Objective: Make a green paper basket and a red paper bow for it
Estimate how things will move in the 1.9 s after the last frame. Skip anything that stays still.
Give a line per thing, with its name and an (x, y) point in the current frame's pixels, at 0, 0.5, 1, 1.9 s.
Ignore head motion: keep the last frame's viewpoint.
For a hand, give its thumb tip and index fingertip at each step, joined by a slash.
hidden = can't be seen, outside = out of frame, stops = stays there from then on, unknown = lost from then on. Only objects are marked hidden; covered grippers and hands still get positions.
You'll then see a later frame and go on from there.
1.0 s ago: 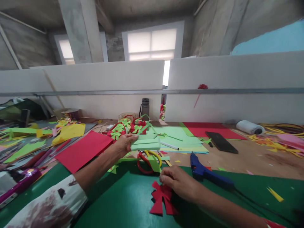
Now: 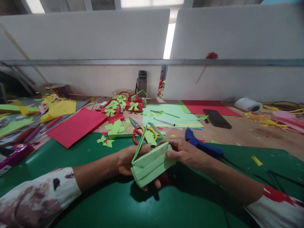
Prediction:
green paper basket: (152, 165) (151, 166) (146, 158) (145, 154)
left hand: (152, 144)/(169, 166) (151, 149)/(168, 165) (148, 142)/(162, 162) (145, 137)/(160, 156)
right hand: (165, 153)/(156, 154) (162, 148)/(155, 148) (203, 152)/(197, 141) unknown

